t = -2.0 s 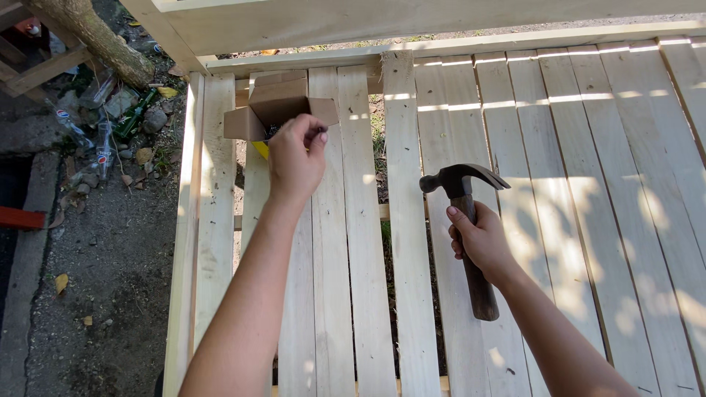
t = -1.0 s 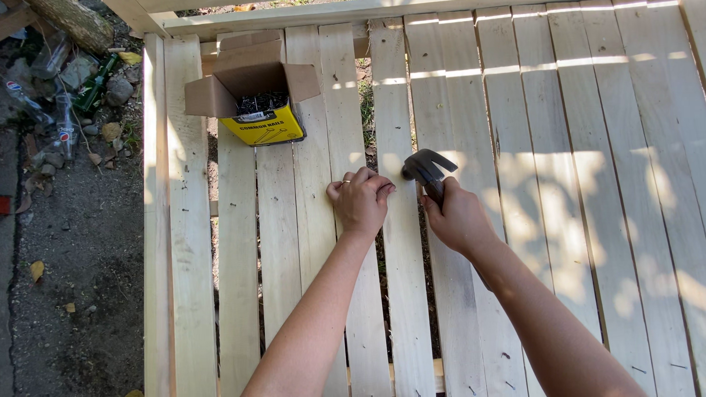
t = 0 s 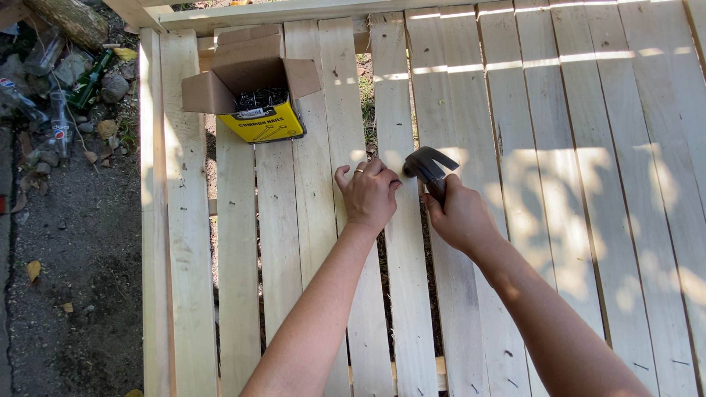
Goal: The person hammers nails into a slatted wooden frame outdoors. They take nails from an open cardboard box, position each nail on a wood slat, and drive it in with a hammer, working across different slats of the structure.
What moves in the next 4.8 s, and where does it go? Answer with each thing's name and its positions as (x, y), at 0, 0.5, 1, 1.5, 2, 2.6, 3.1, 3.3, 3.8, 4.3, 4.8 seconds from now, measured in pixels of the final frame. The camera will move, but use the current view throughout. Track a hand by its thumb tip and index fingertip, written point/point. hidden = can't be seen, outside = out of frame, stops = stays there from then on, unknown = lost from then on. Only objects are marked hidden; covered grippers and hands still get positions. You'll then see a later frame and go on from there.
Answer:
claw hammer: (436, 185) (437, 184) (452, 202) (461, 200) (469, 200) (449, 197) (448, 174) (443, 157) (467, 152) (493, 201) (485, 193)
yellow cardboard box of nails: (255, 93) (255, 93) (255, 93) (255, 93) (255, 93) (255, 93) (255, 93) (255, 93) (284, 107) (406, 108) (409, 101)
left hand: (395, 184)/(395, 186) (399, 187)/(395, 190) (400, 190)/(397, 194) (406, 195)/(399, 186) (402, 219)/(391, 150) (401, 219)/(389, 148) (396, 204)/(394, 141) (293, 132)/(296, 109) (273, 123)/(282, 126) (396, 142)/(406, 143) (406, 133)/(412, 137)
right hand: (428, 197)/(444, 196) (426, 195)/(444, 195) (434, 203)/(448, 201) (443, 202)/(457, 212) (451, 210)/(459, 215) (432, 203)/(444, 204) (432, 179)/(441, 182) (422, 158)/(434, 168) (439, 146)/(452, 163) (473, 197)/(491, 207) (468, 195)/(484, 209)

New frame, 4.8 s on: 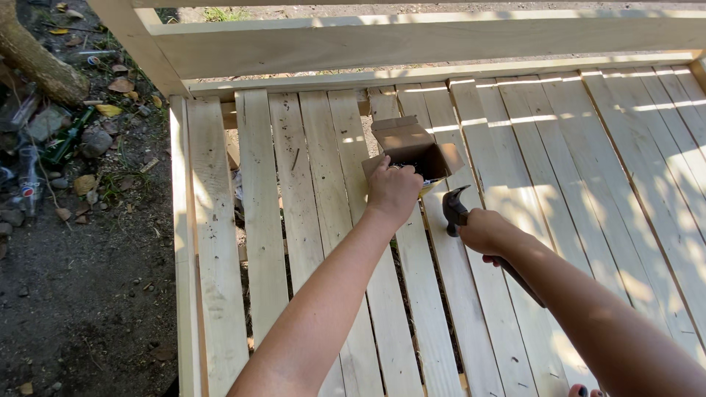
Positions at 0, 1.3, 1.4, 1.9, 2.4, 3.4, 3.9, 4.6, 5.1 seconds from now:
claw hammer: (474, 227) (455, 208) (463, 209) (475, 218) (478, 229) (467, 227) (468, 227) (471, 232) (472, 223)
yellow cardboard box of nails: (415, 160) (398, 160) stops
small steel nail: hidden hidden hidden (395, 137) (413, 212) (421, 214) stops
left hand: (408, 183)/(411, 186) (336, 160)/(336, 160) (340, 158)/(341, 156) (399, 142)/(391, 133) (412, 213)/(411, 208) (420, 214)/(419, 216) (425, 216)/(422, 216) stops
right hand: (462, 229)/(474, 240) (442, 209)/(454, 214) (454, 208)/(461, 212) (461, 217)/(470, 213) (468, 231)/(479, 234) (459, 230)/(471, 229) (460, 231)/(472, 228) (459, 235)/(464, 222) (461, 225)/(466, 218)

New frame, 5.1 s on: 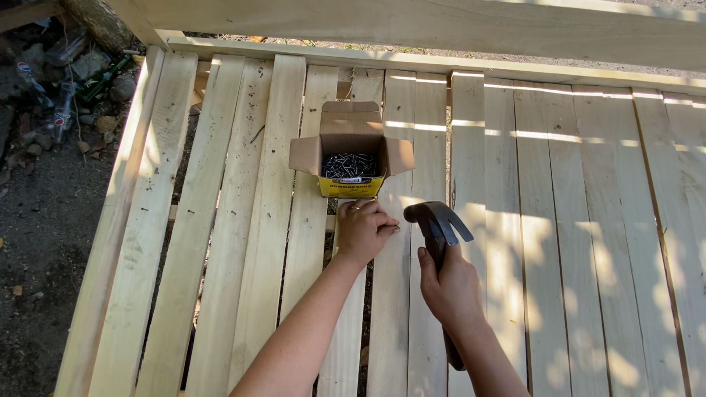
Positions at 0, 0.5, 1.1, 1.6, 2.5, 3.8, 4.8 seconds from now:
claw hammer: (439, 251) (440, 249) (452, 255) (471, 263) (481, 271) (477, 268) (476, 268)
small steel nail: hidden hidden hidden (363, 161) (421, 230) stops
left hand: (398, 229)/(394, 224) (353, 163)/(357, 158) (350, 147)/(352, 146) (352, 159)/(359, 159) (419, 226)/(422, 227) (420, 230)/(433, 205) (419, 232)/(425, 207)
right hand: (423, 250)/(436, 244) (424, 249)/(438, 244) (435, 247)/(442, 254) (452, 255)/(456, 261) (466, 265)/(474, 268) (463, 262)/(476, 266) (462, 265)/(474, 260)

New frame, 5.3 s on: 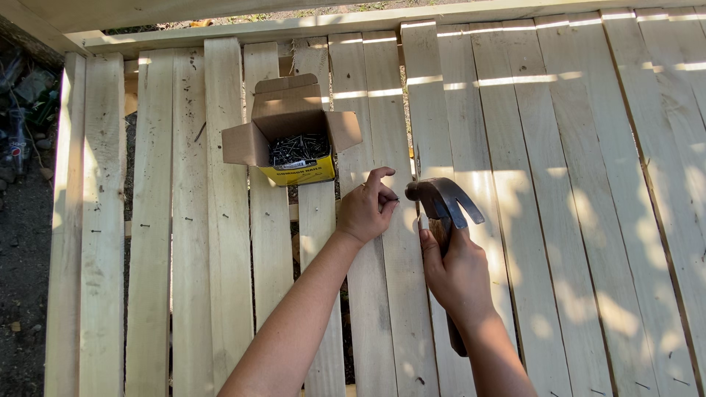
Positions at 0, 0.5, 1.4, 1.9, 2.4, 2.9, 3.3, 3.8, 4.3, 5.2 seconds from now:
claw hammer: (443, 229) (428, 225) (448, 217) (431, 219) (407, 205) (429, 193) (543, 150) (490, 207) stops
small steel nail: hidden hidden hidden hidden hidden (311, 123) (400, 137) (410, 182) (418, 195) (421, 196)
left hand: (395, 203)/(390, 174) (394, 201)/(391, 173) (392, 232)/(380, 185) (391, 227)/(380, 182) (305, 136)/(303, 123) (301, 129)/(312, 115) (404, 136)/(402, 134) (410, 185)/(408, 182) (416, 195)/(417, 196) (419, 195)/(417, 194)
right hand: (425, 230)/(440, 221) (412, 226)/(420, 227) (428, 216)/(441, 214) (410, 211)/(420, 216) (387, 198)/(396, 207) (404, 187)/(412, 192) (500, 143)/(521, 145) (473, 201)/(473, 208) (478, 199)/(482, 205) (475, 204)/(486, 207)

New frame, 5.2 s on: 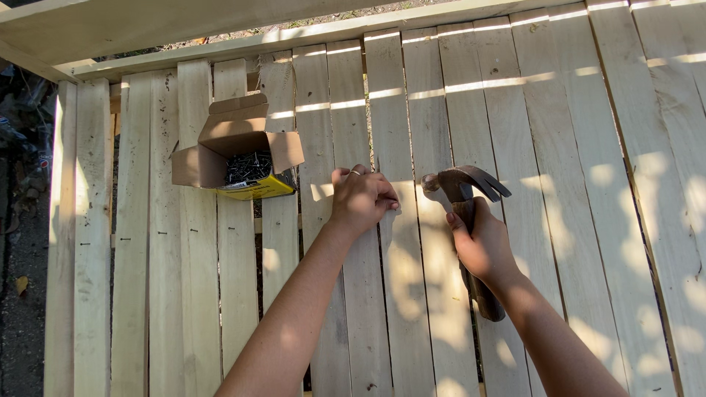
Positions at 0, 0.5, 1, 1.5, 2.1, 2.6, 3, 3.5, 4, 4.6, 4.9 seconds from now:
claw hammer: (467, 216) (466, 216) (465, 216) (464, 216) (461, 216) (448, 234) (469, 224) (467, 224) (467, 217) (455, 244) (452, 243)
left hand: (395, 204)/(392, 203) (395, 206)/(392, 200) (396, 207)/(392, 201) (391, 206)/(387, 206) (396, 212)/(393, 214) (398, 214)/(392, 215) (402, 220)/(393, 223) (405, 223)/(400, 223) (399, 218)/(394, 216) stops
right hand: (450, 214)/(463, 217) (451, 214)/(463, 216) (450, 214)/(463, 215) (450, 215)/(463, 216) (447, 218)/(458, 208) (435, 243)/(445, 239) (454, 234)/(465, 222) (448, 230)/(463, 213) (451, 228)/(457, 218) (434, 259)/(446, 242) (436, 259)/(450, 241)

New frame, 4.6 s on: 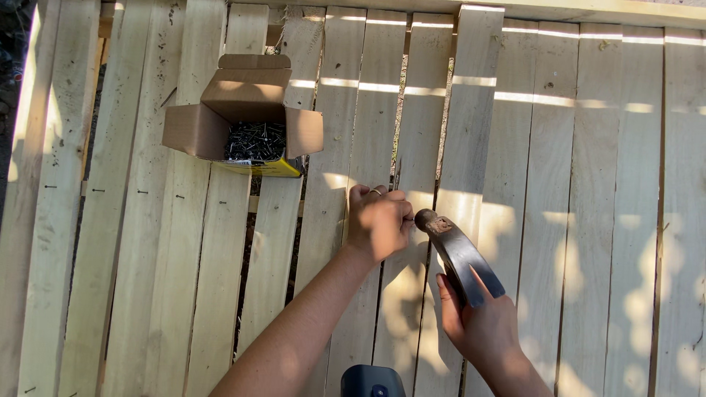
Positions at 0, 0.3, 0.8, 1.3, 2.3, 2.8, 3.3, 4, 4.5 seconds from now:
claw hammer: (463, 270) (460, 267) (462, 251) (496, 269) (476, 274) (442, 243) (451, 229) (468, 228) (470, 225)
left hand: (408, 223)/(404, 221) (408, 223)/(403, 222) (413, 222)/(406, 220) (429, 176)/(436, 139) (428, 170)/(438, 138) (409, 167)/(432, 135) (368, 176)/(391, 159) (343, 174)/(385, 167) (352, 181)/(392, 158)
right hand: (439, 281)/(455, 265) (440, 281)/(457, 264) (444, 268)/(452, 256) (474, 275)/(485, 275) (443, 279)/(452, 261) (431, 259)/(435, 252) (435, 227)/(440, 230) (445, 231)/(463, 223) (447, 229)/(462, 221)

